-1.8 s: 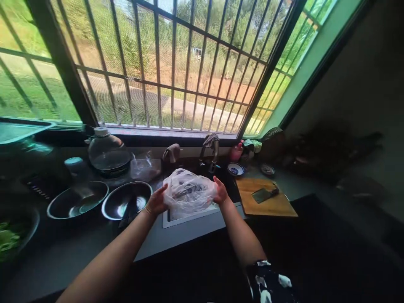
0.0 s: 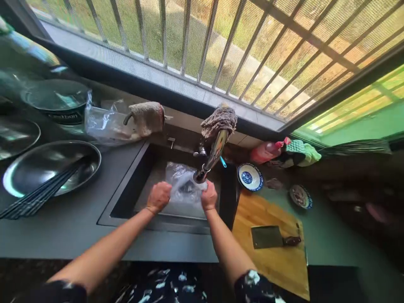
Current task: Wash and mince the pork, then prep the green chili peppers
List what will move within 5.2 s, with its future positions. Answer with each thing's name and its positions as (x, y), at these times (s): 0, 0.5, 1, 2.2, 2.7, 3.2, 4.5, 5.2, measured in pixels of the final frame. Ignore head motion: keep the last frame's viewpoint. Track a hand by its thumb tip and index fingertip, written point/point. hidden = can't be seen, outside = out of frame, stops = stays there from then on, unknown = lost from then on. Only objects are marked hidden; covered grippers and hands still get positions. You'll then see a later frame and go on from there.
clear plastic bag: (185, 185) (179, 193) (176, 192) (173, 197) (161, 202) (182, 178) (167, 193) (157, 212)
left hand: (165, 187)/(167, 185) (152, 185)/(155, 184) (145, 202)/(146, 203) (154, 181)/(152, 186) (151, 182)/(155, 183) (162, 191)/(166, 192) (136, 200)/(139, 207) (129, 203)/(131, 211)
right hand: (203, 190)/(201, 184) (206, 194)/(204, 187) (207, 202)/(205, 188) (203, 186)/(197, 191) (182, 207)/(186, 213) (193, 196)/(188, 194) (189, 202)/(187, 205) (183, 207)/(182, 209)

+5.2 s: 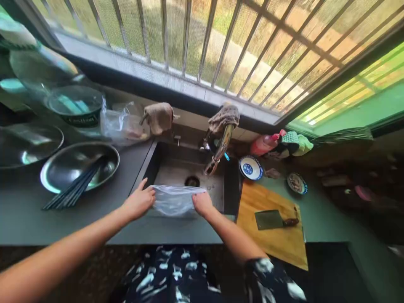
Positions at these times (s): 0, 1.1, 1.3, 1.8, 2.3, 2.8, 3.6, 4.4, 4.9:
clear plastic bag: (175, 200) (198, 208) (206, 222) (206, 214) (205, 210) (185, 195) (207, 189) (194, 192) (176, 186)
left hand: (153, 193)/(154, 199) (168, 185)/(176, 186) (179, 191)/(179, 188) (185, 191)/(180, 190) (188, 202)/(183, 191) (192, 206)/(189, 191) (194, 199)/(190, 195) (192, 199)/(191, 191) (194, 202)/(192, 191)
right hand: (196, 197)/(195, 199) (215, 226)/(211, 216) (224, 251)/(220, 222) (225, 219)/(228, 210) (229, 208)/(232, 203) (201, 199)/(200, 201) (194, 205)/(192, 200) (196, 198)/(196, 200) (195, 199)/(192, 199)

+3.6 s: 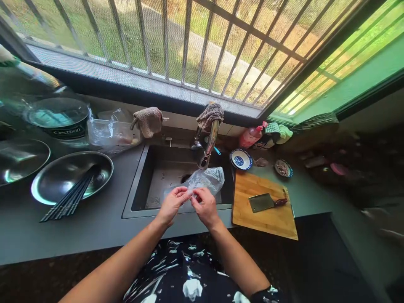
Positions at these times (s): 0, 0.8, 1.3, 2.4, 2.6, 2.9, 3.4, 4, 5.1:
clear plastic bag: (202, 183) (190, 187) (174, 183) (187, 184) (184, 188) (182, 193) (205, 189) (227, 186) hidden
left hand: (191, 192)/(187, 190) (190, 192)/(188, 187) (191, 194)/(188, 186) (158, 176)/(157, 172) (160, 175)/(157, 169) (160, 172)/(159, 171) (160, 171)/(155, 173) (208, 201)/(206, 188) unknown
right hand: (192, 197)/(190, 194) (193, 192)/(194, 193) (192, 192)/(190, 193) (212, 184)/(212, 186) unknown

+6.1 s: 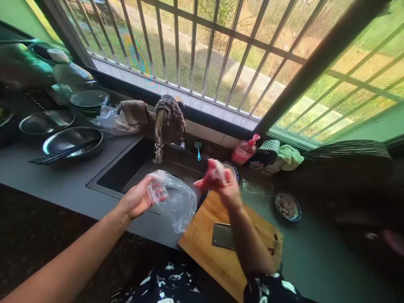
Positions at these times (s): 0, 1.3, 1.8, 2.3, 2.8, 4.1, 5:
clear plastic bag: (174, 199) (32, 199) (10, 189) (50, 199) (28, 210) (35, 210) hidden
piece of raw pork: (215, 175) outside (4, 246) outside hidden (57, 211) hidden
left hand: (156, 178)/(160, 178) outside/(25, 178) outside/(21, 229) outside/(1, 232) outside (31, 205)/(52, 194) unknown

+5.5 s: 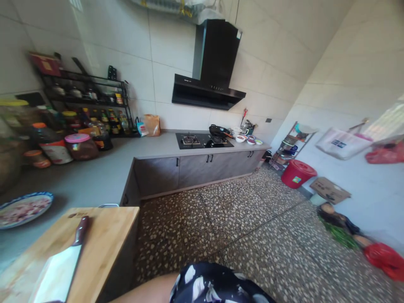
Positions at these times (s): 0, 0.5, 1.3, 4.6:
blue-rimmed dish of minced pork: (23, 210) (23, 210) (23, 210) (248, 142)

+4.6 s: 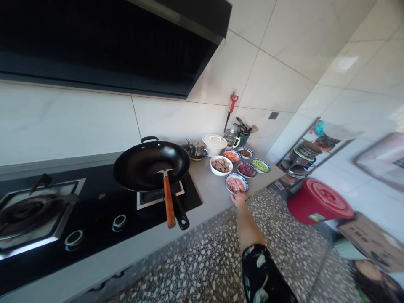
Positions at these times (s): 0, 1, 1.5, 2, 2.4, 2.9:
blue-rimmed dish of minced pork: (237, 183) (241, 197) (241, 197) hidden hidden hidden
right hand: (237, 190)/(235, 191) outside unknown

